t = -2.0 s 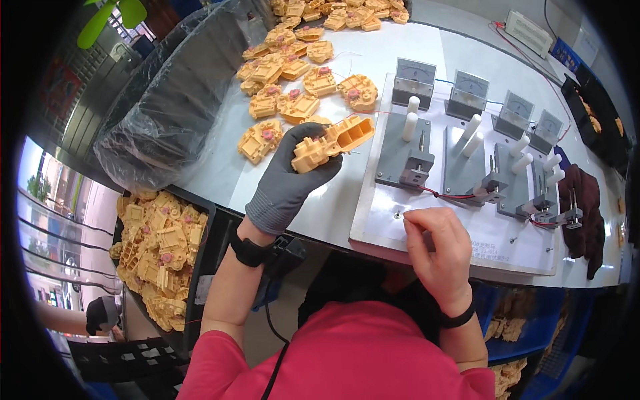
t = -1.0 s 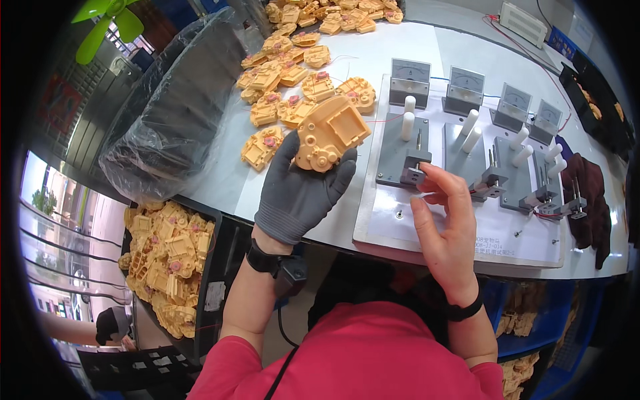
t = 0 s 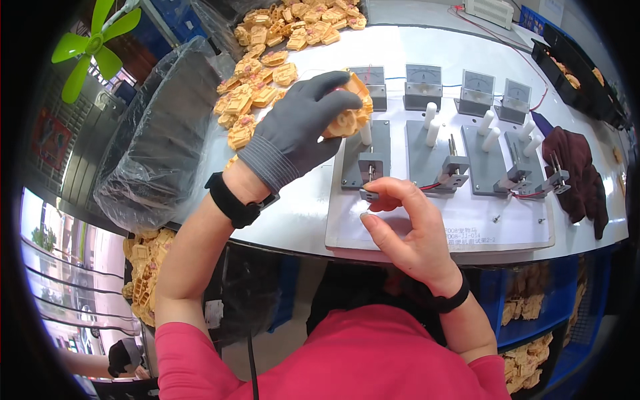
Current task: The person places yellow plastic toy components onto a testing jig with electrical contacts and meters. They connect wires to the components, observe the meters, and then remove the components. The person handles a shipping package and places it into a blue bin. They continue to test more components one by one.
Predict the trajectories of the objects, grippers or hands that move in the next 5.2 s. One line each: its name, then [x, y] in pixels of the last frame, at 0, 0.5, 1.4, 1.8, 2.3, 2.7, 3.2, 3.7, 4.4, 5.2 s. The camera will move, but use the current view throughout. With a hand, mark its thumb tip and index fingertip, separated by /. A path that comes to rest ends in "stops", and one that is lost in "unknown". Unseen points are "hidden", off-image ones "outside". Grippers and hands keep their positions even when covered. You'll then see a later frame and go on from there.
yellow plastic toy component: [349, 108] [367, 127] stops
yellow plastic toy component: hidden hidden [303, 149] [263, 144] [297, 115] [303, 91] [312, 77] [301, 79] [336, 89] [350, 91]
left hand: [334, 135]/[357, 103] [352, 166]/[384, 112] [307, 170]/[296, 128] [269, 148]/[255, 108] [265, 95]/[297, 86] [270, 70]/[296, 69] [289, 63]/[310, 63] [278, 69]/[295, 59] [332, 80]/[334, 69] [321, 88]/[327, 71]
right hand: [367, 220]/[371, 188] [375, 213]/[384, 179] [385, 211]/[387, 193] [391, 215]/[395, 201] [460, 193]/[472, 167] [455, 196]/[465, 168] [480, 187]/[488, 156] [463, 179]/[478, 159] [464, 184]/[472, 167] [447, 207]/[458, 173]

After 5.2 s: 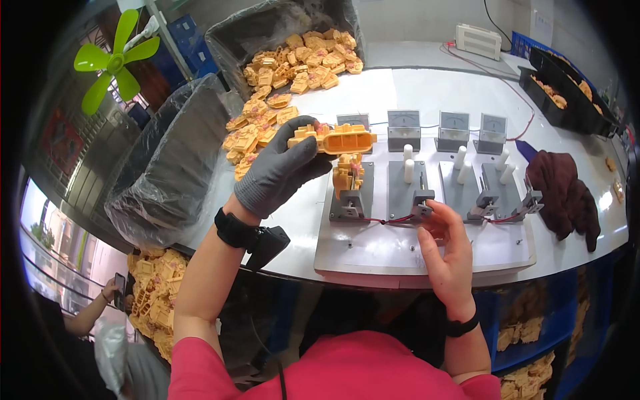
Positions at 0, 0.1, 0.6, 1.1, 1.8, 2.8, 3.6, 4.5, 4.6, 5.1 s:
yellow plastic toy component: [333, 139] [333, 139] [357, 126] [394, 134] [409, 161] [395, 176] stops
white plastic shipping package: [112, 355] [112, 355] [112, 355] [112, 355] [112, 355] [112, 355] [204, 295] [192, 286] [205, 285] [227, 290]
left hand: [309, 138]/[317, 121] [307, 137]/[317, 120] [338, 116]/[346, 103] [392, 157]/[401, 127] [389, 174]/[423, 151] [273, 297]/[286, 291] [269, 313]/[262, 292] [194, 302]/[204, 278] [205, 307]/[213, 282] [220, 311]/[233, 286]
right hand: [421, 235]/[430, 204] [419, 236]/[428, 206] [419, 236]/[429, 205] [416, 236]/[425, 204] [414, 236]/[424, 207] [455, 214]/[454, 227] [259, 279]/[262, 273] [267, 297]/[268, 274] [259, 299]/[259, 280] [270, 283]/[271, 272]

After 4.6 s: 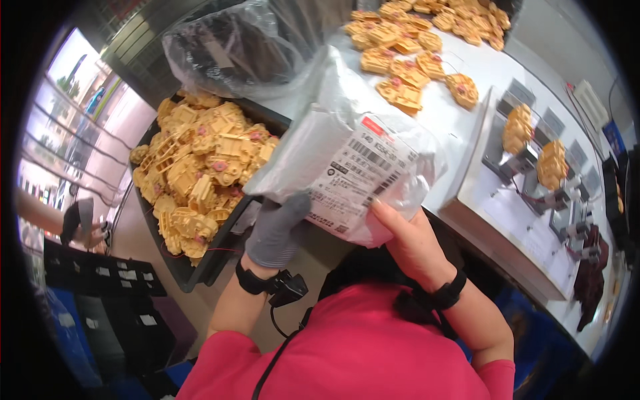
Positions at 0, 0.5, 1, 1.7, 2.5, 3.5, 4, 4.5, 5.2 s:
white plastic shipping package: [346, 155] [361, 176] [368, 175] [357, 163] [359, 161] stops
left hand: [291, 186]/[303, 156] [304, 199]/[322, 172] [299, 190]/[324, 182] [298, 177]/[319, 165] [306, 170]/[318, 161] [310, 173]/[318, 162] [312, 172]/[321, 163] stops
right hand: [381, 205]/[369, 181] [399, 191]/[385, 178] [398, 189]/[386, 180] [411, 232]/[399, 231] [486, 274]/[494, 270] [489, 273]/[494, 268] stops

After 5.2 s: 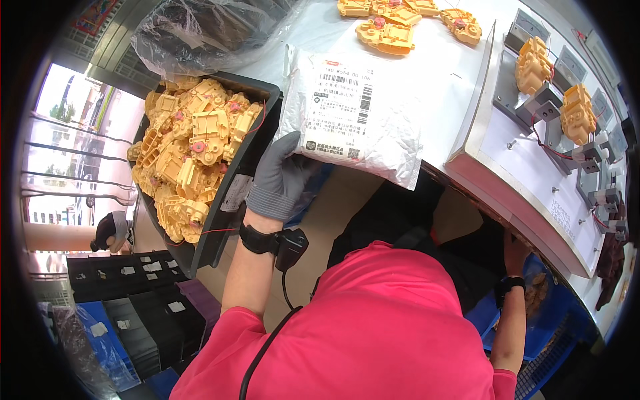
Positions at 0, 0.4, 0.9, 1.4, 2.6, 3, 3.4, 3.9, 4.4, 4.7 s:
white plastic shipping package: [352, 115] [352, 115] [351, 114] [352, 114] [353, 114] [351, 116] [349, 118] [347, 120] [363, 153] [510, 242]
right hand: [509, 229]/[517, 222] [506, 230]/[521, 222] [505, 231]/[520, 222] [505, 230]/[521, 221] [507, 229]/[521, 222] [507, 230]/[521, 222] [509, 231]/[521, 223] [505, 234]/[515, 224] [409, 264]/[427, 181] [446, 269]/[455, 204]

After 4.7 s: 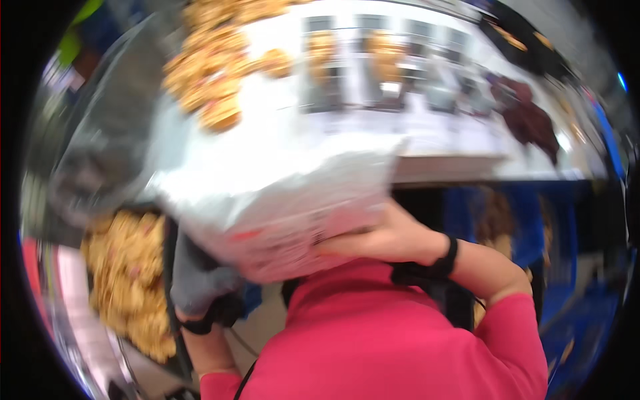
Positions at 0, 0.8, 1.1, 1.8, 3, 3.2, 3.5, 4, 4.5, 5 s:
white plastic shipping package: [285, 208] [466, 227] [463, 239] [470, 200] [481, 200] [481, 200] [481, 200] [460, 218] [459, 208] [475, 207]
left hand: [244, 271]/[217, 197] [412, 232]/[409, 184] [391, 245]/[393, 197] [351, 239]/[347, 193] [224, 162]/[236, 161] [201, 156]/[208, 141] [213, 150]/[215, 138] [216, 152]/[208, 139] [221, 157]/[212, 134] [219, 154]/[225, 147]
right hand: [322, 256]/[301, 209] [458, 238]/[437, 219] [477, 249]/[466, 242] [471, 206]/[467, 212] [435, 241]/[433, 232] [478, 219]/[472, 226] [493, 205]/[499, 208] [461, 204]/[482, 196] [463, 191]/[471, 189] [444, 214]/[448, 200]

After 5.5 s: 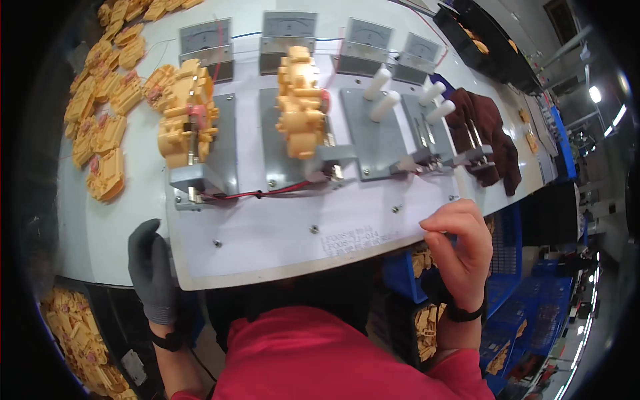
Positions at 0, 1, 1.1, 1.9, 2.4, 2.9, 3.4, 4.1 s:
yellow plastic toy component: [106, 174] [134, 171] [136, 174] [64, 100] [275, 8] [320, 12] [332, 21] [347, 14]
left hand: [156, 242]/[154, 222] [141, 203]/[118, 163] [145, 206]/[119, 167] unknown
right hand: [422, 236]/[430, 223] [399, 183]/[405, 166] [400, 184]/[406, 167] [439, 154]/[445, 135] [418, 189]/[430, 156] [417, 180]/[423, 154] [413, 191]/[425, 152] [408, 197]/[419, 150]

